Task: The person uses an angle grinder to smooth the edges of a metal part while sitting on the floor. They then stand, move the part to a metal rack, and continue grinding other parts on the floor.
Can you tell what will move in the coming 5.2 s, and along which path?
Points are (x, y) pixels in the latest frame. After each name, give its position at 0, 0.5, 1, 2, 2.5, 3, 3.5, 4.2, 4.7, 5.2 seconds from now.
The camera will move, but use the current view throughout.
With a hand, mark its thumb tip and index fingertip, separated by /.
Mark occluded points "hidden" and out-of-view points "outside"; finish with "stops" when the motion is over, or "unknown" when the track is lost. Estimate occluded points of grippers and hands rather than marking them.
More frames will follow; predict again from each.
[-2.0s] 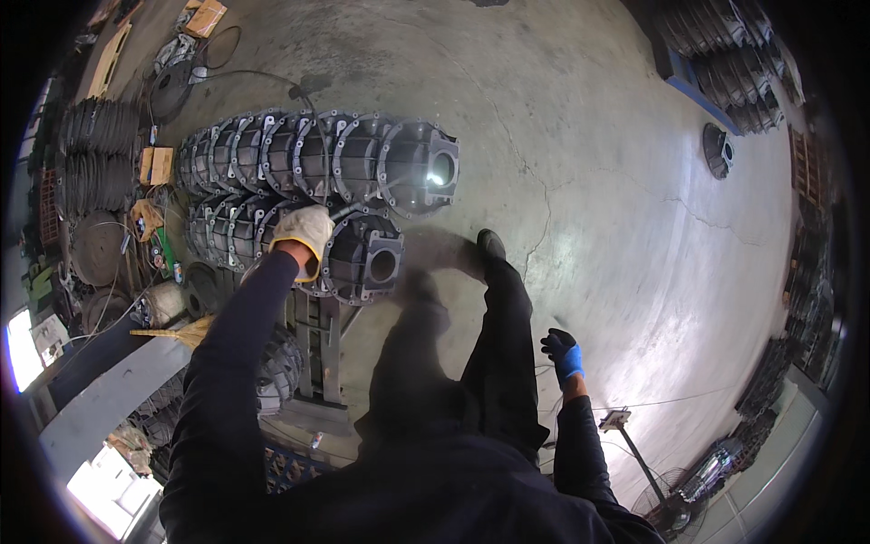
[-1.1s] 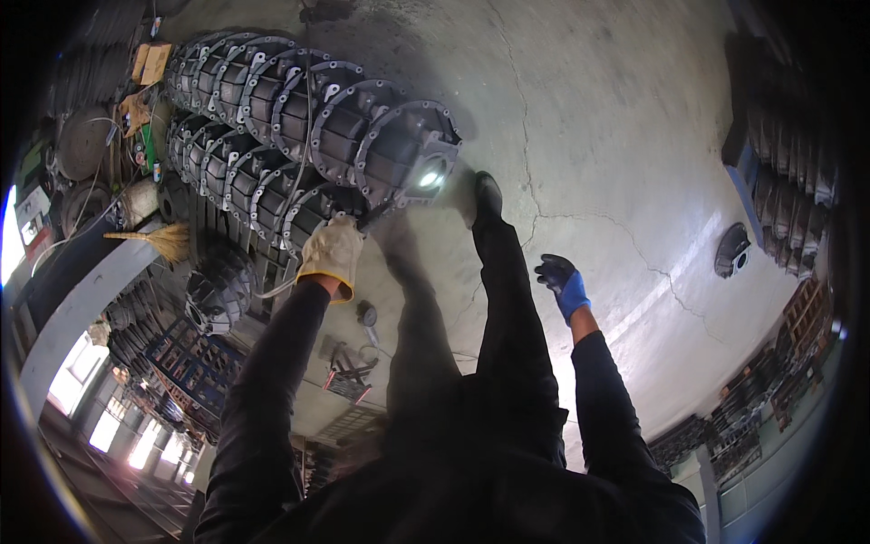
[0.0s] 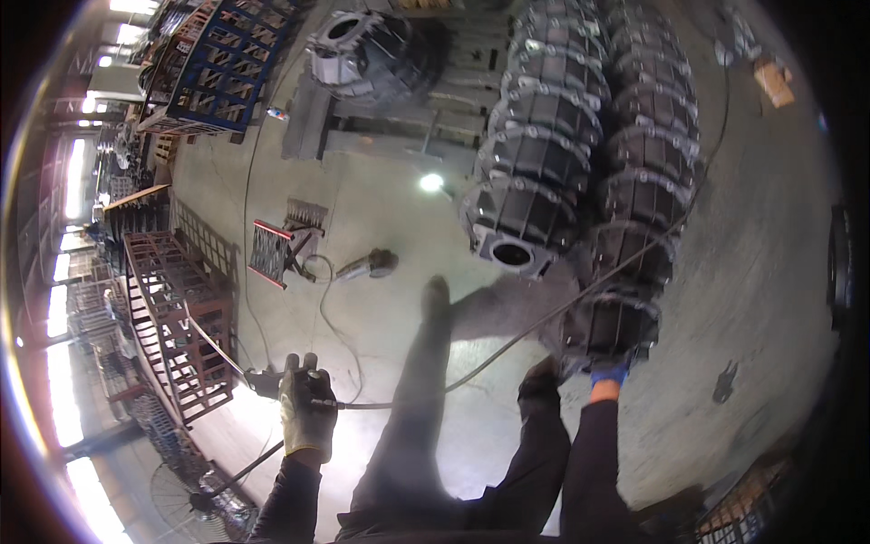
gray cast metal housing: (609, 333) (558, 328) (370, 148) (308, 123) (318, 117) (311, 120) stops
air blow gun with long nozzle: (264, 382) (264, 280) (266, 233) (258, 232) (248, 212) (264, 155) hidden hidden hidden hidden
left hand: (306, 370)/(304, 360) (290, 270)/(294, 261) (295, 220)/(297, 211) (270, 199)/(284, 205) (258, 181)/(276, 188) (275, 193)/(287, 164) (240, 186)/(243, 181) (229, 291)/(230, 287) (280, 294)/(281, 296) (301, 327)/(309, 334)
right hand: (631, 333)/(622, 326) (590, 300)/(580, 293) (392, 108)/(397, 119) (306, 127)/(322, 116) (322, 134)/(333, 120) (253, 157)/(269, 140) unknown

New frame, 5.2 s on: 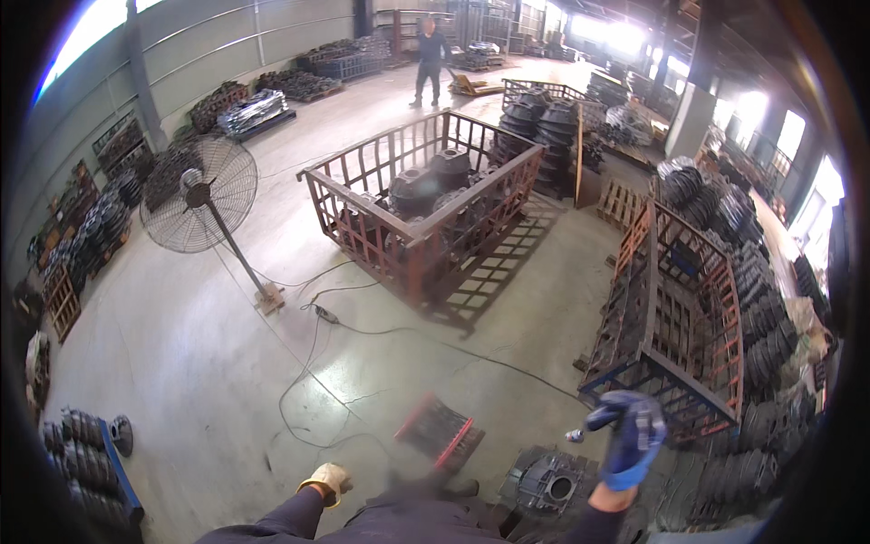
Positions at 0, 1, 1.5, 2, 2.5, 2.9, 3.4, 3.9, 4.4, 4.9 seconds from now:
left hand: (350, 487)/(343, 484) (372, 510)/(369, 506) (377, 505)/(372, 504) (374, 505)/(368, 503) (369, 511)/(364, 509) (374, 510)/(367, 507) (376, 507)/(367, 508) (362, 511)/(363, 513) (374, 504)/(369, 505) (363, 511)/(361, 510)
right hand: (644, 404)/(613, 400) (548, 426)/(538, 425) (715, 331)/(727, 315) (628, 374)/(634, 361) (539, 459)/(531, 463) (547, 473)/(540, 478) (539, 467)/(534, 472) (542, 474)/(539, 478) (533, 465)/(532, 469) (555, 493)/(547, 498)

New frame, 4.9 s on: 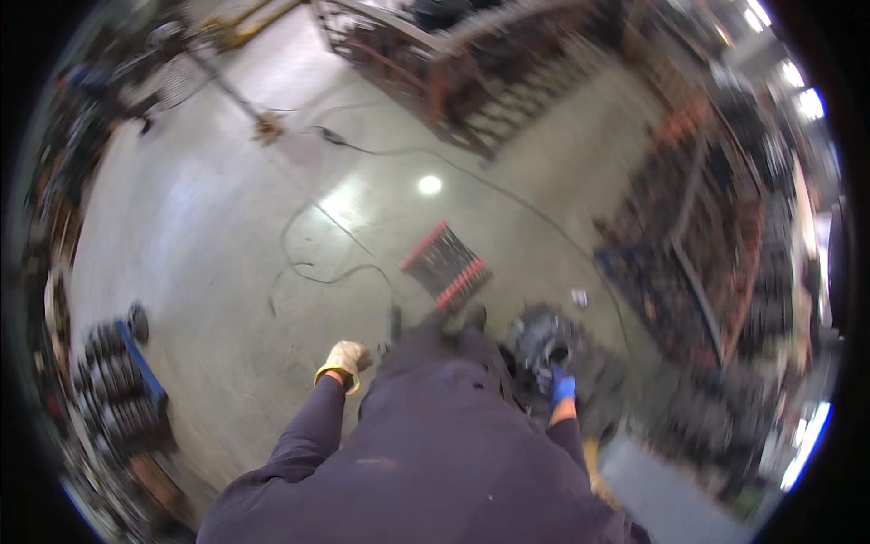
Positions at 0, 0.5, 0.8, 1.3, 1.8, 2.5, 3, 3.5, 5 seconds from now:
angle grinder: (396, 322) (396, 322) (396, 322) (396, 322) (396, 322) (396, 322) (396, 322) (396, 322) (389, 339)
left hand: (363, 360)/(361, 359) (374, 303)/(371, 301) (403, 280)/(407, 279) (561, 238)/(560, 228) (582, 290)/(579, 296) (554, 326)/(546, 335) (561, 322)/(565, 330) (525, 345)/(523, 349) (535, 340)/(543, 349)
right hand: (551, 364)/(542, 366) (496, 437)/(491, 433) (492, 433)/(486, 428) (440, 402)/(438, 396) (405, 296)/(405, 289) (408, 301)/(409, 296) (407, 292)/(411, 283) (371, 276)/(370, 272) (396, 316)/(385, 317)

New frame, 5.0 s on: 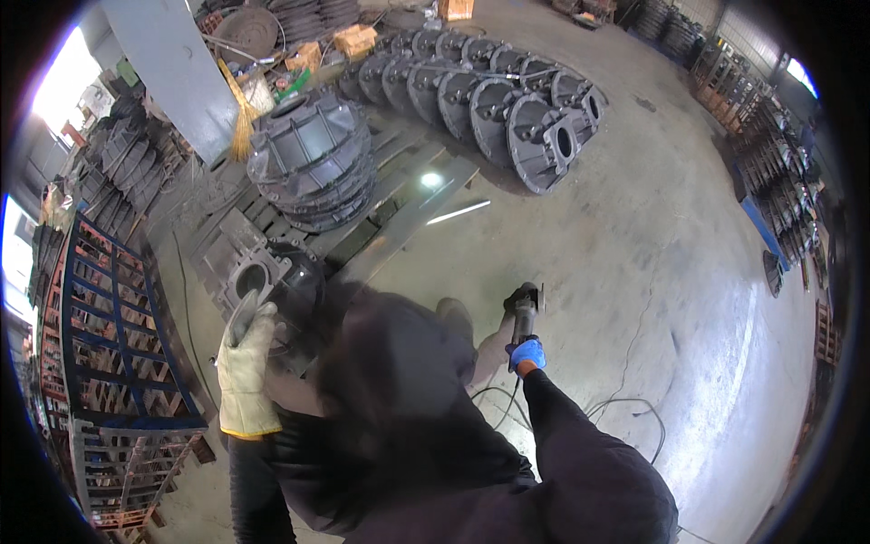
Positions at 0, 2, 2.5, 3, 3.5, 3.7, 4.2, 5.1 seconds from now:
gray cast metal housing: (272, 292) (272, 292) (272, 292) (280, 295) (286, 304) (289, 308) stops
angle grinder: (525, 314) (549, 213) (511, 223) (394, 296) (364, 334) stops
left hand: (267, 315)/(258, 294) (282, 332)/(301, 285) (148, 355)/(159, 344) (260, 296)/(253, 281) (291, 303)/(291, 296) stops
right hand: (508, 346)/(524, 342) (528, 273)/(519, 259) (499, 250)/(499, 239) (397, 319)/(397, 296) (386, 348)/(371, 321) stops

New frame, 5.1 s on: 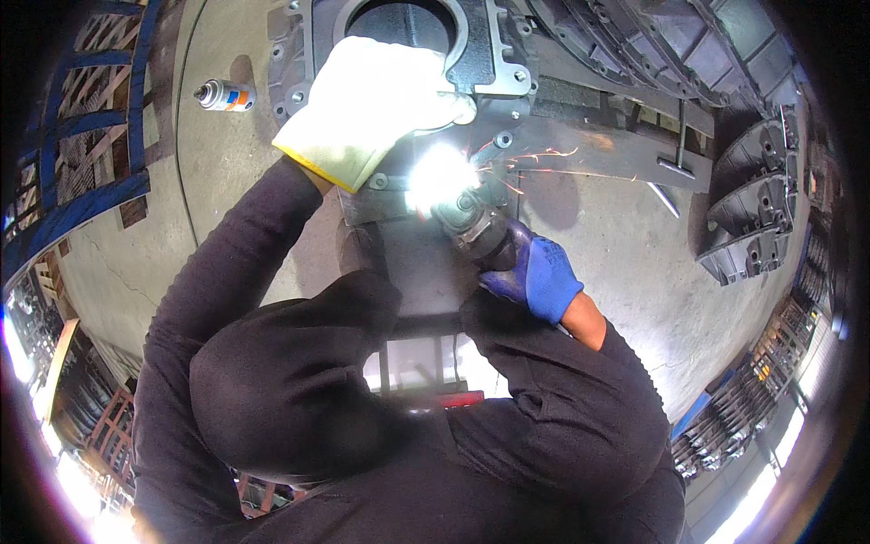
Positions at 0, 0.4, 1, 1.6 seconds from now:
angle grinder: (474, 223) (471, 240) (464, 233) (497, 214)
left hand: (444, 105)/(440, 98) (443, 109)/(441, 92) (462, 127)/(430, 88) (438, 133)/(407, 69)
right hand: (487, 276)/(498, 218) (489, 291)/(497, 232) (482, 281)/(492, 235) (501, 269)/(520, 222)

